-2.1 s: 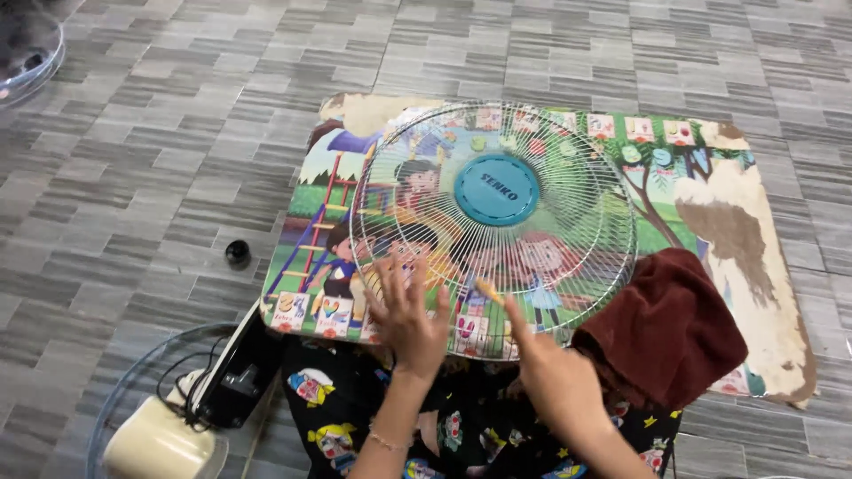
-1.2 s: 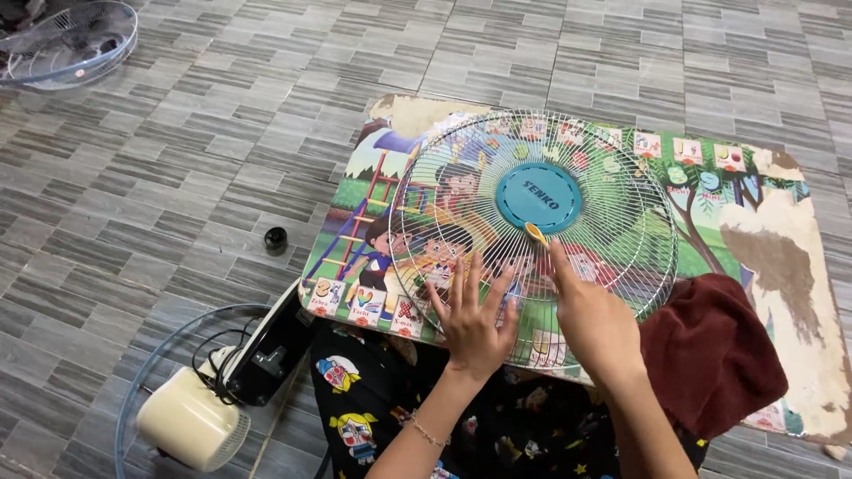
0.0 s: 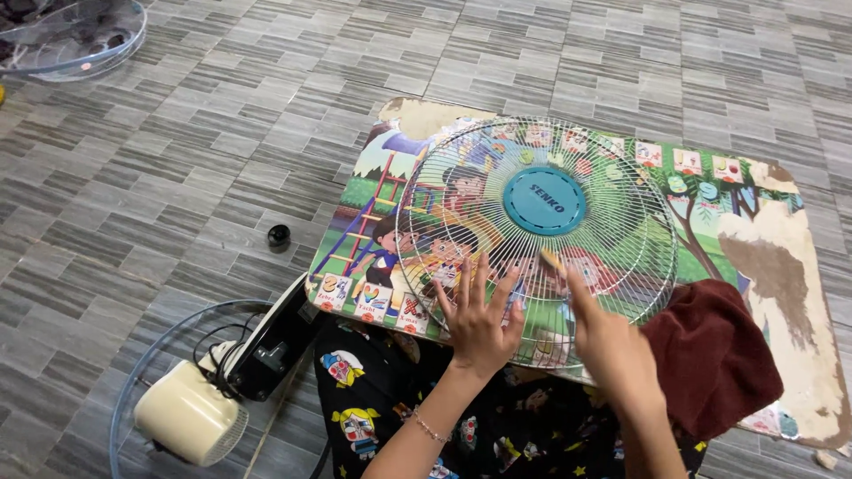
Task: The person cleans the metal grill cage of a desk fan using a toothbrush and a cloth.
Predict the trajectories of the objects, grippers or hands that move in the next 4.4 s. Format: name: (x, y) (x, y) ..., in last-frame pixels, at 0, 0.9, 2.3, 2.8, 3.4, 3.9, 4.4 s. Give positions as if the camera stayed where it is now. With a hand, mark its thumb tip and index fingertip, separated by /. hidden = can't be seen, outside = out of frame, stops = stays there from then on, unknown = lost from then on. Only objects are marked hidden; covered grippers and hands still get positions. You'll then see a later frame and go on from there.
yellow toothbrush: (566, 277) (591, 250) (579, 260) (580, 286) (577, 320) (571, 304) (568, 260)
right hand: (574, 316)/(573, 274) (597, 285)/(598, 246) (592, 307)/(588, 259) (592, 334)/(586, 280) (589, 362)/(586, 308) (584, 345)/(579, 294) (581, 309)/(575, 262)

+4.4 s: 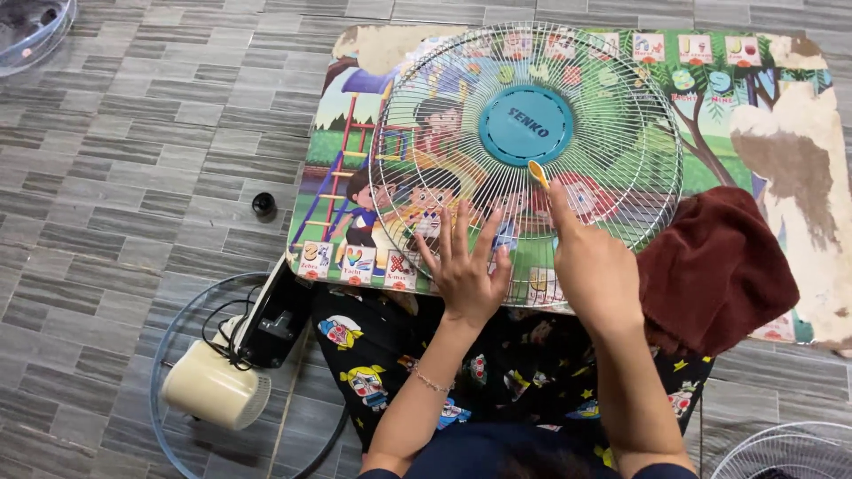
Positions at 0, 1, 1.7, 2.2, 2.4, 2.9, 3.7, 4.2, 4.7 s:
yellow toothbrush: (550, 192) (542, 264) (553, 250) (576, 221) (586, 250) (591, 225) (594, 235) (566, 172) (602, 228)
right hand: (568, 244)/(557, 193) (569, 311)/(555, 246) (578, 297)/(564, 234) (588, 262)/(585, 210) (608, 293)/(600, 233) (604, 280)/(603, 216) (604, 292)/(606, 224) (587, 234)/(583, 168) (606, 271)/(612, 216)

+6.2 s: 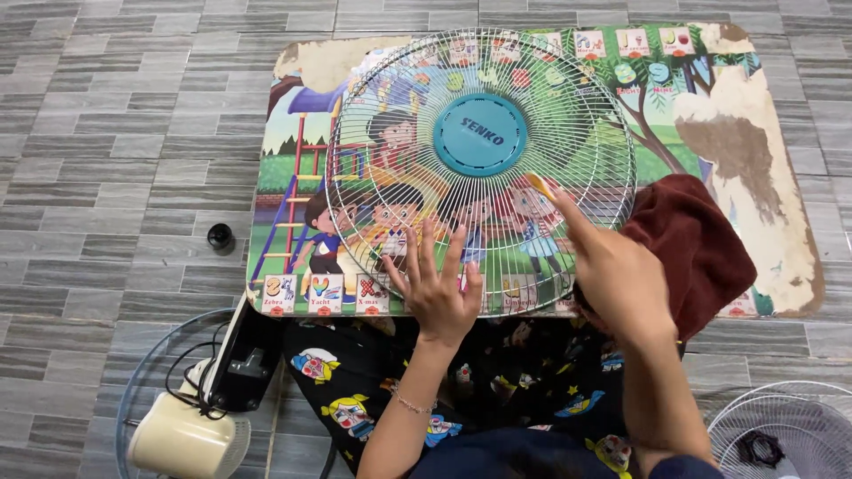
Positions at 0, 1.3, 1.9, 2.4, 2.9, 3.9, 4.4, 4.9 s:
white wire fan grill with teal hub: (481, 165) (487, 170) (486, 173) (483, 179) (467, 189) (460, 204) (463, 187) (469, 180)
yellow toothbrush: (556, 201) (611, 230) (584, 236) (552, 212) (516, 207) (536, 224) (553, 226) (539, 218)
left hand: (470, 264)/(461, 230) (472, 264)/(465, 230) (473, 265)/(465, 230) (456, 269)/(447, 234) (494, 264)/(489, 225) (465, 303)/(451, 263) (400, 272)/(348, 228) (393, 256)/(348, 202)
right hand: (577, 246)/(562, 192) (617, 265)/(612, 218) (596, 272)/(585, 217) (570, 253)/(557, 202) (537, 246)/(526, 198) (556, 264)/(541, 214) (574, 263)/(559, 214) (559, 260)/(541, 207)

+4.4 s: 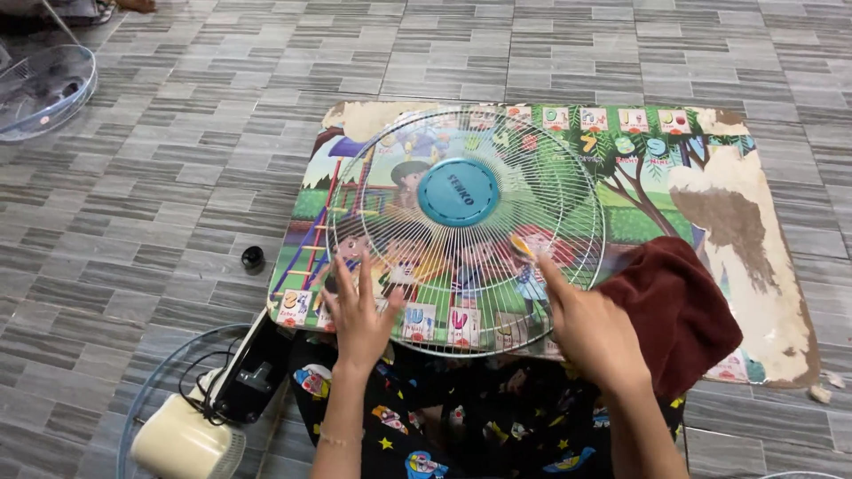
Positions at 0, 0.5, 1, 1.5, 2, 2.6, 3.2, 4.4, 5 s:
white wire fan grill with teal hub: (462, 224) (468, 219) (462, 210) (464, 215) (482, 223) (486, 223) (477, 225) stops
yellow toothbrush: (537, 261) (525, 253) (487, 288) (508, 236) (510, 239) (509, 234) (500, 238) (501, 282) (486, 300)
left hand: (400, 293)/(360, 252) (396, 280)/(363, 230) (377, 271)/(367, 211) (369, 275)/(366, 212) (370, 253)/(390, 200) (467, 238)/(431, 195) (470, 248)/(468, 216) (468, 247)/(468, 219) (466, 248)/(473, 225)
right hand: (554, 295)/(542, 251) (542, 292)/(527, 244) (525, 322)/(493, 277) (519, 266)/(514, 230) (522, 272)/(517, 236) (524, 271)/(517, 232) (520, 279)/(507, 235) (534, 321)/(501, 271) (520, 336)/(486, 280)

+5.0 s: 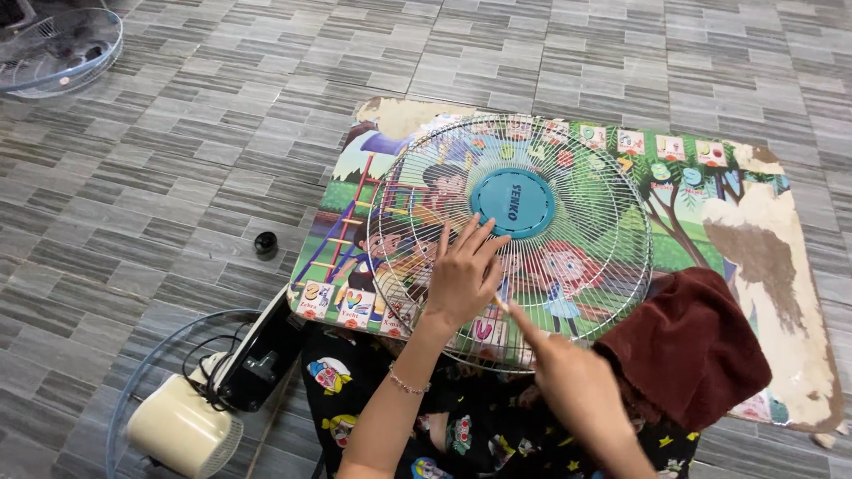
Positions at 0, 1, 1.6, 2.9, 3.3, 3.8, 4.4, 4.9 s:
yellow toothbrush: (514, 317) (549, 306) (543, 277) (555, 259) (589, 307) (577, 293) (569, 280) (559, 260)
left hand: (497, 262)/(506, 239) (501, 257)/(505, 242) (509, 265)/(506, 244) stops
right hand: (546, 358)/(516, 297) (573, 352)/(556, 295) (564, 323)/(551, 271) (567, 299)/(562, 253) (597, 350)/(597, 302) (580, 333)/(584, 286) (578, 326)/(576, 276) (575, 312)/(569, 259)

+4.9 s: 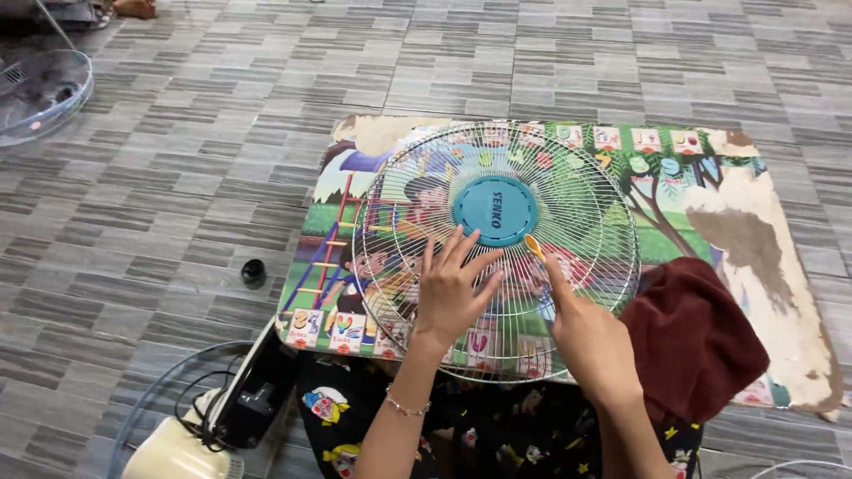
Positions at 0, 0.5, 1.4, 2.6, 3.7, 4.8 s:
yellow toothbrush: (546, 262) (550, 272) (519, 267) (522, 272) (541, 328) (529, 287)
left hand: (500, 275)/(497, 254) (500, 272)/(497, 251) (502, 273)/(495, 250) (497, 272)/(495, 252) (482, 269)/(499, 250) (490, 272)/(497, 252)
right hand: (567, 314)/(556, 261) (573, 320)/(560, 267) (549, 313)/(529, 259) (551, 323)/(533, 270) (553, 370)/(552, 311) (541, 329)/(541, 276)

